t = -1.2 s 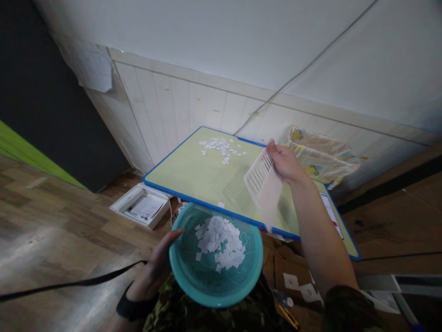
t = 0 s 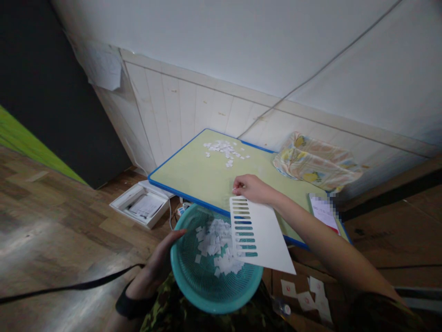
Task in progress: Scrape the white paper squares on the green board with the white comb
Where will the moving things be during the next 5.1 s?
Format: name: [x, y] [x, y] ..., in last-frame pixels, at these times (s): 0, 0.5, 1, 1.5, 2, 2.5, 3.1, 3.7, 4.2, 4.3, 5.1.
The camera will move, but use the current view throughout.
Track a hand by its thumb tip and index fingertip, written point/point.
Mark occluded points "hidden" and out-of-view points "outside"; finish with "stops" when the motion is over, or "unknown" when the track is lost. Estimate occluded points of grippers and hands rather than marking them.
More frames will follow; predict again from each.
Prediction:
white plastic comb scraper: [258, 234] [266, 260] [253, 218] [248, 220] [252, 224] [255, 224] [255, 224] [252, 182] [242, 168] [242, 169] [245, 180]
teal plastic basket: [216, 259] [215, 258] [217, 260] [217, 259] [217, 259] [218, 259] [218, 260] [218, 256] [219, 254] [219, 254] [217, 245]
white paper square: [226, 187] [226, 187] [226, 187] [226, 187] [226, 187] [226, 187] [226, 187] [226, 187] [226, 187] [226, 187] [228, 197]
right hand: [235, 192]/[234, 194] [227, 212]/[228, 212] [235, 184]/[235, 186] [233, 181]/[232, 184] [229, 186]/[236, 190] [229, 185]/[237, 189] [228, 186]/[230, 188] [269, 144]/[264, 163] [276, 150]/[268, 158] [276, 151]/[268, 158] [275, 167]/[270, 174]

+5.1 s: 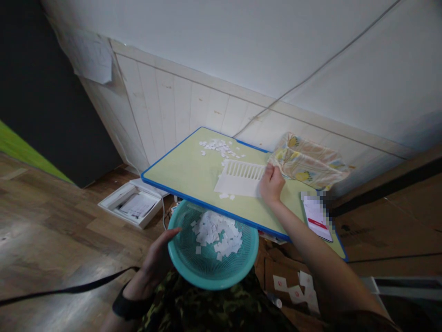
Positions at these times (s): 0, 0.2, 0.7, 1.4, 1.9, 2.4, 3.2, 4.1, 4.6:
white plastic comb scraper: [240, 179] [239, 190] [237, 200] [244, 169] [244, 174] [246, 197] [217, 187] [256, 145] [250, 153]
white paper square: [224, 196] [221, 208] hidden hidden hidden hidden hidden hidden hidden
right hand: [270, 166]/[265, 173] [270, 177]/[269, 188] [271, 191]/[269, 201] [272, 161]/[272, 167] [269, 166]/[270, 172] [278, 188]/[280, 193] [236, 204]/[227, 193] [270, 141]/[273, 136] [264, 145]/[265, 142]

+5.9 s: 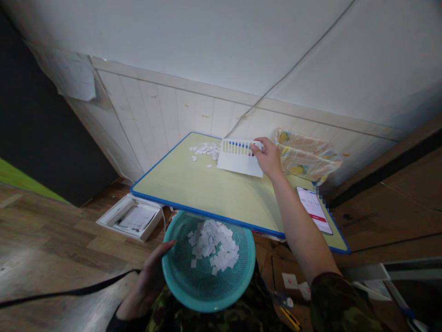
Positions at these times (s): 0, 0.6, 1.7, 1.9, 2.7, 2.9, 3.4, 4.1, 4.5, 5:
white plastic comb scraper: [240, 157] [245, 157] [236, 156] [237, 158] [227, 158] [223, 160] [228, 189] [233, 169] [230, 163] [241, 169]
teal plastic basket: [209, 260] [209, 260] [209, 259] [209, 259] [209, 260] [206, 256] [201, 252] [203, 254] stops
right hand: [253, 146]/[253, 143] [255, 146]/[255, 142] [250, 147]/[251, 144] [248, 148]/[249, 145] [239, 151]/[240, 147] [235, 153]/[235, 149] [245, 183]/[242, 176] [246, 165]/[246, 159] [246, 160]/[245, 154] [254, 163]/[254, 157]

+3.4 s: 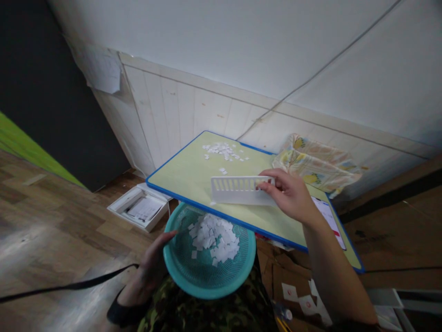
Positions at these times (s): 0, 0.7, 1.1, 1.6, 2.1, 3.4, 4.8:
white plastic comb scraper: [243, 190] [248, 170] [245, 164] [256, 171] [263, 173] [249, 174] [245, 192]
right hand: [261, 185]/[259, 178] [262, 167]/[261, 161] [262, 163]/[261, 157] [270, 167]/[270, 160] [277, 168]/[278, 161] [264, 171]/[266, 165] [263, 189]/[261, 180]

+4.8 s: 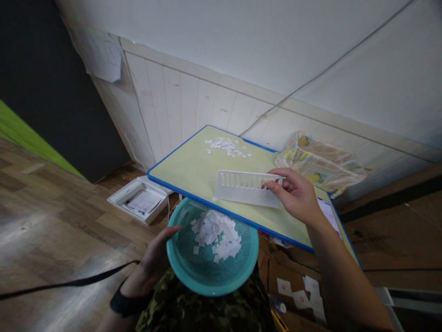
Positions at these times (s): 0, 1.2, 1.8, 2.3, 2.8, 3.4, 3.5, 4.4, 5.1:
white plastic comb scraper: [249, 188] [248, 178] [262, 226] [252, 226] [255, 225] [259, 223] [260, 222] [267, 224] [273, 226]
white paper square: [214, 199] [213, 192] [213, 192] [219, 187] [219, 190] [227, 184] [228, 184] hidden hidden
right hand: [267, 186]/[266, 177] [264, 171]/[265, 163] [226, 183]/[217, 180] [220, 192]/[216, 192] [221, 193]/[220, 192] [228, 186]/[222, 183] [229, 186]/[223, 184] [242, 187]/[239, 190] [243, 188]/[243, 191]

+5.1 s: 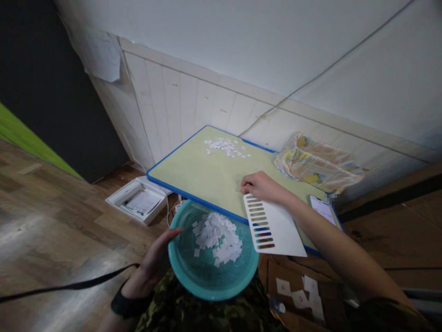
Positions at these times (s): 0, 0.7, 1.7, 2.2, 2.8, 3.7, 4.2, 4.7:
white plastic comb scraper: [273, 226] [272, 225] [267, 218] [290, 189] [285, 174] [279, 193] [275, 209] [273, 186]
teal plastic basket: [213, 249] [215, 250] [218, 253] [220, 255] [222, 259] [225, 259] [230, 260] [229, 259]
left hand: [185, 230]/[192, 228] [186, 230]/[192, 226] [189, 232]/[194, 232] [191, 234]/[194, 235] [194, 235]/[200, 231] [196, 236]/[201, 236] [200, 236]/[206, 230] [199, 234]/[206, 232]
right hand: [243, 189]/[243, 192] [240, 191]/[241, 190] [246, 180]/[247, 180] [318, 153]/[308, 169] [325, 154]/[318, 161] [313, 182]/[316, 191] [314, 192]/[315, 201] [307, 174]/[310, 183]

